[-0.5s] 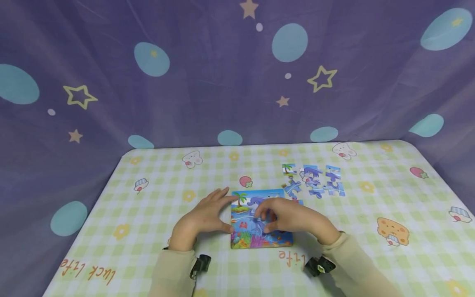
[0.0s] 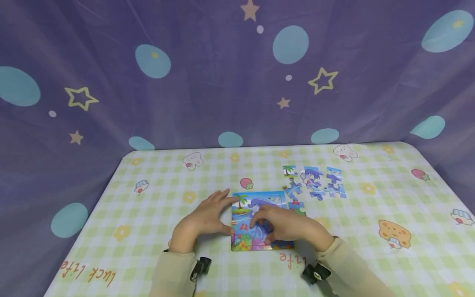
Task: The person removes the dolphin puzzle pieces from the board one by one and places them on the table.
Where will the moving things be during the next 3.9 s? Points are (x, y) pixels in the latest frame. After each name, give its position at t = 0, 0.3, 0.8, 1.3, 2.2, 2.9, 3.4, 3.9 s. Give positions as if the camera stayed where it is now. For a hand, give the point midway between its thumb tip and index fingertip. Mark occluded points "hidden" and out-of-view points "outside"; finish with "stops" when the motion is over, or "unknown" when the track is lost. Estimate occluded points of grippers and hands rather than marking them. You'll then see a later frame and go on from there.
puzzle piece with pink coral: (258, 236) (259, 236) (259, 235) (260, 235) (268, 232) (280, 218) (286, 206) (298, 197)
right hand: (252, 236) (252, 236) (251, 235) (251, 230) (257, 224) (270, 208) (282, 198) (294, 191)

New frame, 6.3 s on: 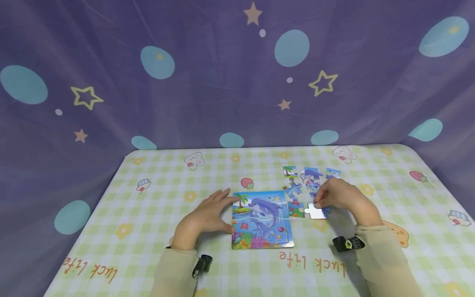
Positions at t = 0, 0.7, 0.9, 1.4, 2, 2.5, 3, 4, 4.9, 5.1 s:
blue puzzle piece with red fish: (280, 233) (280, 233) (280, 233) (280, 233) (280, 233) (278, 234) (278, 232) (293, 222) (315, 212) (317, 210)
right hand: (310, 206) (305, 198) (298, 200) (282, 211) (270, 224) (269, 228) (272, 227) (286, 210) (306, 199) (311, 197)

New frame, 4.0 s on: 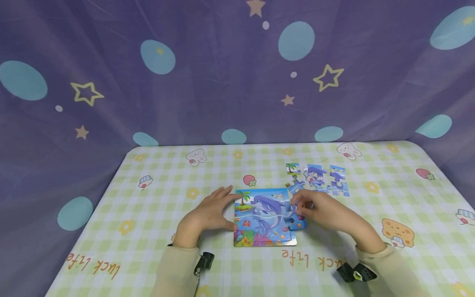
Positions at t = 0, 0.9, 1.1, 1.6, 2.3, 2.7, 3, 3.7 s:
blue puzzle piece with red fish: (295, 220) (318, 211) (320, 209) (332, 204) (344, 205) (346, 207) stops
right hand: (289, 208) (309, 197) (314, 195) (324, 193) (335, 194) stops

